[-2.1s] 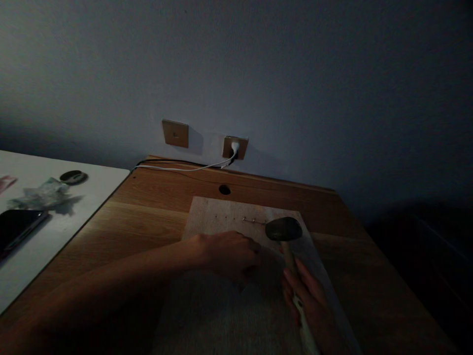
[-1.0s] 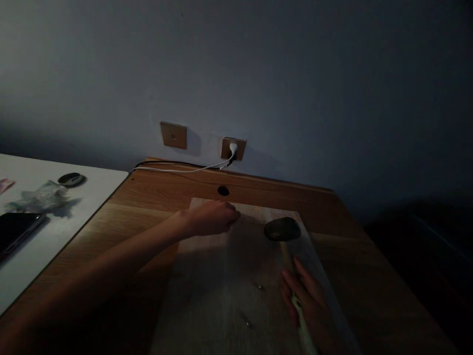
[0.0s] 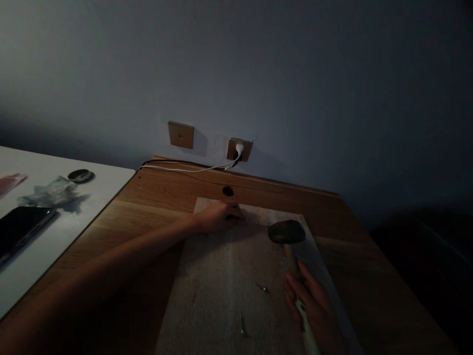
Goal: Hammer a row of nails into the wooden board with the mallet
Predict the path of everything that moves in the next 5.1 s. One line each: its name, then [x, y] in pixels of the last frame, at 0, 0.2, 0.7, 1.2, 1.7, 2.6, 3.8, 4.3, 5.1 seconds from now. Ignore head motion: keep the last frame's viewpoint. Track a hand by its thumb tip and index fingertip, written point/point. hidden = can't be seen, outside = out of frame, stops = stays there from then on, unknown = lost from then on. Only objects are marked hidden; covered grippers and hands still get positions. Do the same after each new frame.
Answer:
black-headed mallet with pale handle: [293, 267] [287, 263] [262, 251] [289, 262] [290, 263] [292, 265] [268, 254] stops
small silver nail: [242, 325] [242, 325] [242, 325] [242, 325] [242, 325] [242, 325] [242, 325] [232, 272] [222, 221]
left hand: [235, 221]/[244, 222] [234, 223]/[246, 214] [231, 221]/[243, 210] [251, 253]/[252, 243] [255, 265]/[256, 266] [227, 218]/[231, 218] [237, 254]/[242, 251] [244, 315]/[241, 322] [216, 218]/[224, 217]
right hand: [285, 271]/[280, 263] [278, 265]/[276, 257] [248, 248]/[246, 243] [278, 264]/[276, 255] unknown

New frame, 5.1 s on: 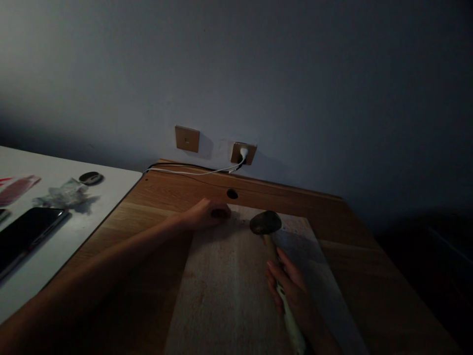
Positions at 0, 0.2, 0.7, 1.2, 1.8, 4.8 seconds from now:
black-headed mallet with pale handle: [273, 258] [267, 257] [245, 247] [303, 277] [299, 286] [290, 283]
small silver nail: [228, 224] [226, 213] hidden hidden [223, 227] [223, 227]
left hand: [221, 220]/[229, 219] [223, 222]/[231, 214] [220, 222]/[229, 210] [226, 224]/[232, 211] [214, 167]/[217, 178] [206, 241]/[207, 226]
right hand: [265, 258]/[261, 249] [259, 256]/[255, 245] [234, 244]/[233, 245] [292, 273]/[286, 275] [302, 298]/[304, 294] unknown

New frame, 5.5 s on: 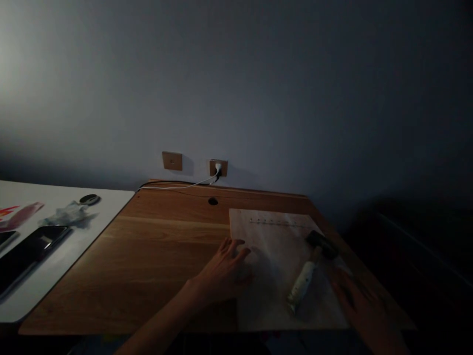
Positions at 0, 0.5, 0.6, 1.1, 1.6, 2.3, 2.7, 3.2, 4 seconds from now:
pale wooden board: [282, 258] [302, 259] [296, 260] [234, 268] [231, 261] stops
left hand: [249, 281]/[251, 254] [277, 288]/[276, 270] [270, 285]/[268, 270] [182, 272]/[193, 262] [201, 223]/[207, 224] [203, 221]/[206, 228] [203, 220]/[208, 228] [209, 219]/[212, 224] [211, 222]/[215, 227]
right hand: [340, 293]/[330, 279] [374, 294]/[365, 284] [368, 291]/[361, 279] [320, 301]/[301, 284] [258, 220]/[259, 225] [249, 223]/[247, 229] [242, 221]/[237, 226] [237, 221]/[230, 225] [228, 224]/[219, 229]

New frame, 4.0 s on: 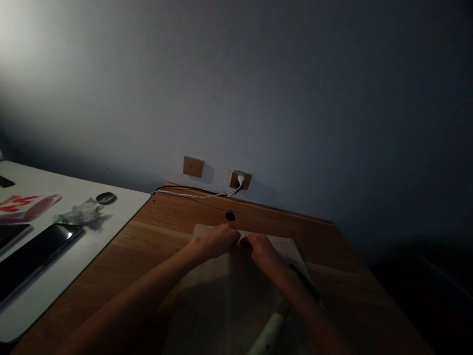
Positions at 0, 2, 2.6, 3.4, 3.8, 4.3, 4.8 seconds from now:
pale wooden board: [248, 293] [248, 293] [248, 293] [248, 297] [214, 287] [177, 274] [205, 284]
bunch of silver nails: hidden [234, 232] [246, 258] [261, 291] stops
left hand: [229, 243]/[233, 250] [237, 215]/[236, 222] [265, 284]/[260, 289] [210, 323]/[219, 312] [156, 299]/[169, 286] [95, 280]/[104, 267] [137, 284]/[144, 273]
right hand: [248, 247]/[237, 251] [250, 247]/[245, 235] [294, 321]/[283, 303] [335, 337]/[321, 322] [289, 327]/[280, 308] [236, 318]/[231, 297] [280, 310]/[274, 296]

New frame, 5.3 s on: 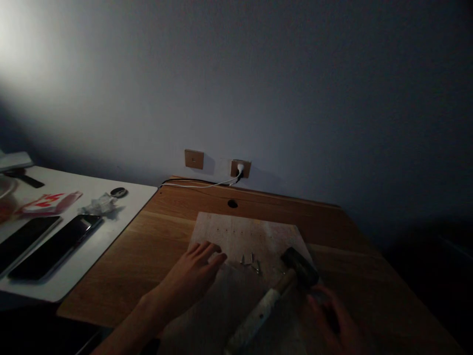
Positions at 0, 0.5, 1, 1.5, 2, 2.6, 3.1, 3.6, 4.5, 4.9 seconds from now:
black-headed mallet with pale handle: [282, 286] [288, 291] [313, 287] [317, 285] [320, 286] [320, 286] [318, 283] [320, 280] [315, 274] [309, 269]
left hand: [212, 266]/[225, 260] [241, 262]/[247, 263] [248, 264]/[248, 263] [266, 240]/[271, 240] [277, 236]/[286, 236] [278, 237]/[286, 236] [281, 238]/[287, 239] [279, 239]/[290, 234] stops
right hand: [311, 298]/[308, 289] [280, 283]/[276, 287] [315, 287]/[304, 277] [316, 291]/[303, 305] [322, 297]/[312, 307] [318, 293]/[309, 299] [323, 301]/[315, 305] [316, 285]/[314, 304] [308, 277]/[313, 261] [308, 273]/[309, 256]

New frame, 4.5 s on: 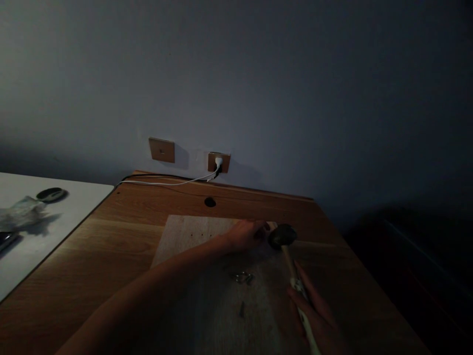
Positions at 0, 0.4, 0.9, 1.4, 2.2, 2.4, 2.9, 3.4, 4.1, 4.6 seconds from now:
black-headed mallet with pale handle: [293, 274] [288, 271] [286, 272] [285, 272] [288, 274] [288, 275] [288, 275] [289, 275] [292, 276] [276, 270]
left hand: [259, 241]/[269, 232] [259, 242]/[267, 231] [259, 241]/[267, 228] [260, 241]/[267, 229] [236, 248]/[237, 249] [243, 238]/[246, 240] [245, 237]/[249, 239] [245, 235]/[246, 238] [246, 237]/[259, 234] [245, 238]/[257, 227]
right hand: [289, 282]/[292, 261] [288, 279]/[288, 257] [283, 282]/[286, 259] [283, 283]/[284, 260] [286, 283]/[288, 261] [289, 281]/[288, 259] [290, 283]/[290, 261] [290, 282]/[289, 261] [292, 284]/[293, 262] [276, 281]/[275, 256]

